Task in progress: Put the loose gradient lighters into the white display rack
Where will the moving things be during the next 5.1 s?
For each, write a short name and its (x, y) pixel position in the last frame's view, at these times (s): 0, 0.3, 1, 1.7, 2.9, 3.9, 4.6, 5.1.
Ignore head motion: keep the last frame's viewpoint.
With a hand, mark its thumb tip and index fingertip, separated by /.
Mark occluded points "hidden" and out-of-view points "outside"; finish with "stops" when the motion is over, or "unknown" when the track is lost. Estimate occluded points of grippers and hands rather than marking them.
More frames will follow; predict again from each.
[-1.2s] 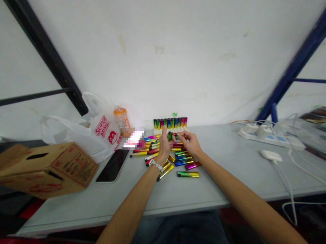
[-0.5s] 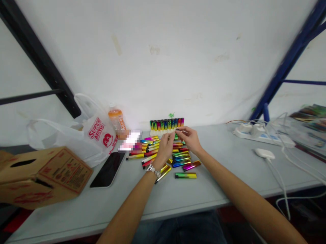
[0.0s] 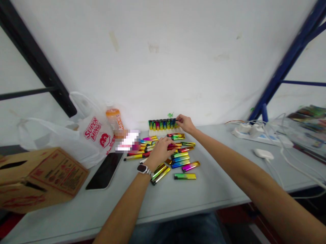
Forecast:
dark gradient lighter: hidden hidden hidden (165, 136) (174, 140) (179, 122) hidden hidden
green-gold gradient lighter: hidden hidden hidden hidden hidden hidden (167, 139) (163, 132)
left hand: (175, 149)/(176, 146) (172, 147)/(174, 144) (175, 143)/(174, 144) (168, 130)/(169, 133) (173, 135)/(175, 141) (175, 151)/(174, 149) (172, 139)/(172, 136) (167, 132)/(167, 135)
right hand: (177, 122)/(176, 121) (175, 122)/(174, 121) (179, 128)/(179, 119) (176, 135)/(175, 138) (172, 137)/(174, 140) (179, 122)/(178, 121) (171, 129)/(171, 131) (169, 136)/(173, 144)

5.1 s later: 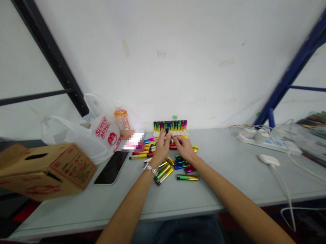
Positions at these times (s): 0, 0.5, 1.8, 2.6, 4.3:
green-gold gradient lighter: (167, 134) (164, 139) (167, 137) (169, 126) (171, 127)
red-gold gradient lighter: hidden hidden hidden (161, 147) (168, 141)
left hand: (171, 133)/(171, 137) (169, 133)/(167, 145) (167, 133)/(172, 140) (165, 144)/(166, 147) (175, 136)/(173, 144)
right hand: (173, 138)/(176, 145) (172, 139)/(177, 148) (169, 134)/(172, 133) (169, 126)/(168, 125) (178, 136)/(177, 137)

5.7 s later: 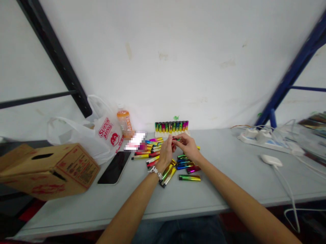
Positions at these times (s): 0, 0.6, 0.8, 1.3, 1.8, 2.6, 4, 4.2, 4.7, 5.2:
red-gold gradient lighter: (173, 142) (167, 128) stops
red-gold gradient lighter: hidden (162, 148) (164, 150) hidden hidden (165, 142) (168, 144) (170, 143) (162, 128) (162, 129)
left hand: (170, 135)/(176, 147) (168, 145)/(167, 151) (169, 148)/(167, 153) (167, 144)/(167, 153) (168, 136)/(166, 149) (169, 138)/(167, 138) (174, 140)/(172, 151) (168, 138)/(172, 149) (160, 148)/(161, 149) (161, 150)/(161, 149)
right hand: (173, 141)/(174, 140) (168, 126)/(168, 125) (165, 126)/(164, 125) (165, 125)/(165, 125) (166, 125)/(166, 125) (171, 141)/(171, 143) (173, 143)/(173, 143) (169, 143)/(171, 143) (163, 127)/(162, 126) (163, 127)/(162, 125)

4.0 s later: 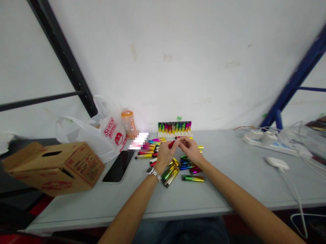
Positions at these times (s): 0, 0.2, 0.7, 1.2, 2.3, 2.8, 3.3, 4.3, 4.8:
red-gold gradient lighter: (172, 144) (174, 143) (165, 128) stops
gold gradient lighter: hidden hidden hidden hidden (172, 140) (170, 147) (165, 142) (167, 143) (162, 129)
left hand: (178, 140)/(175, 151) (172, 138)/(176, 149) (164, 148)/(165, 149) (164, 149)/(164, 149) (172, 141)/(168, 141) (173, 140)/(173, 147) (168, 140)/(167, 148) unknown
right hand: (177, 143)/(176, 143) (173, 143)/(174, 143) (166, 127)/(165, 126) (166, 127)/(165, 125) (173, 144)/(173, 141) (171, 144)/(171, 141) (176, 144)/(174, 143) (167, 137)/(167, 136) (161, 127)/(160, 126)

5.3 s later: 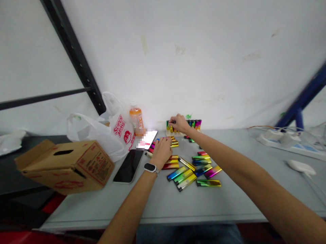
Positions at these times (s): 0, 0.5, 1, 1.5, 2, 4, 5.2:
gold gradient lighter: hidden (175, 140) (191, 137) (190, 146) (198, 141) hidden (186, 126)
left hand: (169, 148)/(171, 145) (175, 143)/(175, 142) (193, 136)/(189, 136) (192, 138)/(191, 138) (186, 135)/(189, 139) unknown
right hand: (171, 124)/(170, 124) (175, 127)/(174, 122) (194, 133)/(196, 138) (191, 138)/(188, 144) (198, 131)/(198, 144) (204, 130)/(202, 133) (194, 131)/(191, 136)

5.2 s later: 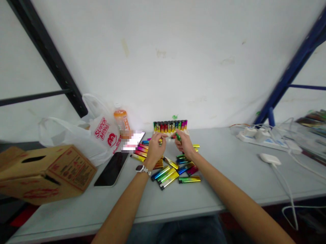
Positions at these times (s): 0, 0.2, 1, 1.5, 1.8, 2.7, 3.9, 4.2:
green-gold gradient lighter: (178, 138) (182, 138) (182, 140) (175, 138) (176, 134) (177, 125) (173, 126) (173, 126)
gold gradient lighter: hidden hidden hidden hidden hidden (184, 141) (173, 137) (180, 137)
left hand: (163, 138)/(167, 137) (166, 141)/(171, 140) (167, 141)/(172, 141) (175, 135)/(175, 136) (178, 135)/(176, 133) (178, 123)/(180, 123) (167, 139)/(169, 137) (165, 139)/(168, 138)
right hand: (175, 131)/(174, 136) (176, 134)/(178, 144) (182, 131)/(181, 143) (176, 135)/(173, 139) (182, 133)/(180, 133) (190, 130)/(186, 135) (172, 138)/(172, 137) (178, 130)/(176, 137)

